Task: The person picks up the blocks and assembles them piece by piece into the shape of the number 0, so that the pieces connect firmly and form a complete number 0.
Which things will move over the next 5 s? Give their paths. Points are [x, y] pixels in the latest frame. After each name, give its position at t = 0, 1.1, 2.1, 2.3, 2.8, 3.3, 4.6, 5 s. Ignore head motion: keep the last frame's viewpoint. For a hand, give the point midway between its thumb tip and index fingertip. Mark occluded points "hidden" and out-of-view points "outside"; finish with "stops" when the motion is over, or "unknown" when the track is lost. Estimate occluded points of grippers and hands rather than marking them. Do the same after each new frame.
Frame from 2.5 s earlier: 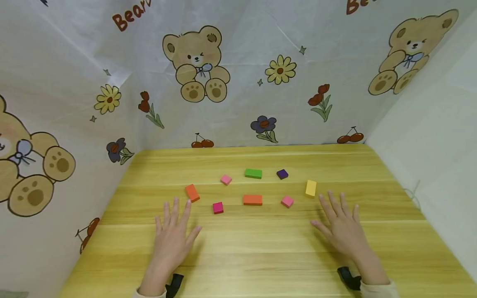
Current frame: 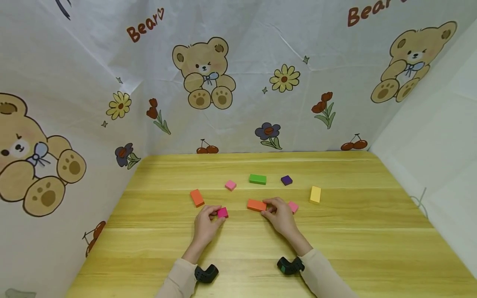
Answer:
magenta square block: [222, 213] [227, 229] [233, 243] [234, 243] [236, 244] stops
orange rectangular block: [256, 205] [259, 229] [258, 251] stops
left hand: [226, 213] [230, 231] [236, 245] [238, 247] [240, 248] stops
right hand: [265, 208] [268, 233] [266, 255] [266, 255] [266, 254] [265, 254] [300, 207] [298, 208]

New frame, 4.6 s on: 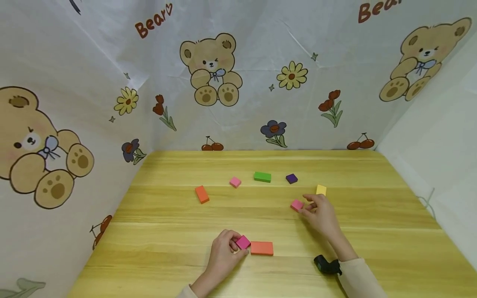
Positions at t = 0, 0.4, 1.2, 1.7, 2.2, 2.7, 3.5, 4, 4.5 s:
pink square block: [297, 205] [297, 204] [298, 206] [299, 215] [291, 231] [283, 240] stops
right hand: [305, 205] [303, 206] [304, 209] [304, 218] [295, 235] [288, 245] [285, 248] stops

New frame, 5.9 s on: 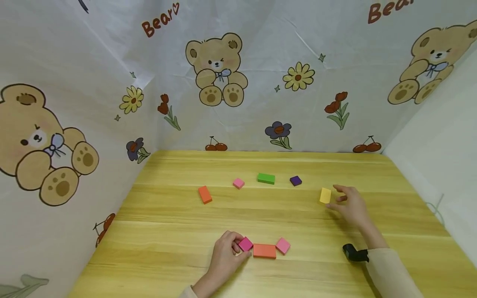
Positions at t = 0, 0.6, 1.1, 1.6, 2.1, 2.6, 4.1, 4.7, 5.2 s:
yellow rectangular block: [325, 195] [325, 196] [325, 196] [318, 198] [301, 209] [290, 219] [285, 226] stops
right hand: [334, 197] [331, 197] [331, 197] [323, 200] [307, 210] [295, 222] [291, 226] [291, 225] [291, 231]

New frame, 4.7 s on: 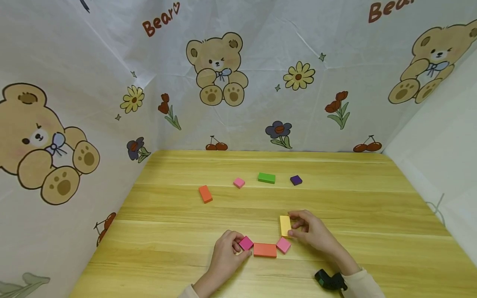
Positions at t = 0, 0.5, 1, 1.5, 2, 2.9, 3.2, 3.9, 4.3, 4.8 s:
left hand: [251, 248] [252, 248] [251, 248] [251, 248] [251, 247] [218, 207] [205, 194] stops
right hand: [291, 224] [291, 230] [287, 234] [286, 236] unknown

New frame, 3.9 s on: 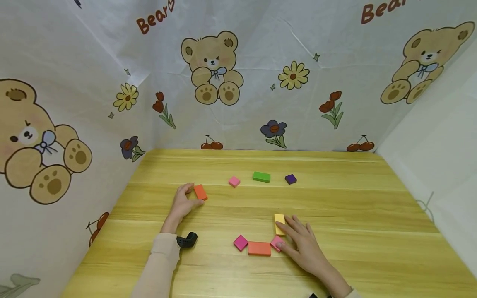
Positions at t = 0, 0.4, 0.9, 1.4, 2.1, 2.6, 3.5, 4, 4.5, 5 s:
orange rectangular block: [200, 193] [200, 193] [197, 190] [208, 195] [226, 210] [233, 217] [236, 223] stops
left hand: [201, 193] [200, 194] [198, 192] [209, 197] [227, 209] [235, 217] [239, 223] stops

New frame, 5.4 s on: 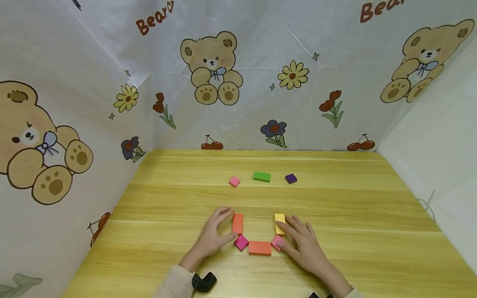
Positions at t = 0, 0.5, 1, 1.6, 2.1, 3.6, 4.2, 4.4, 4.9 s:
purple square block: [291, 178] [291, 178] [291, 178] [291, 178] [291, 178] [291, 181] [292, 181] [292, 182] [286, 191]

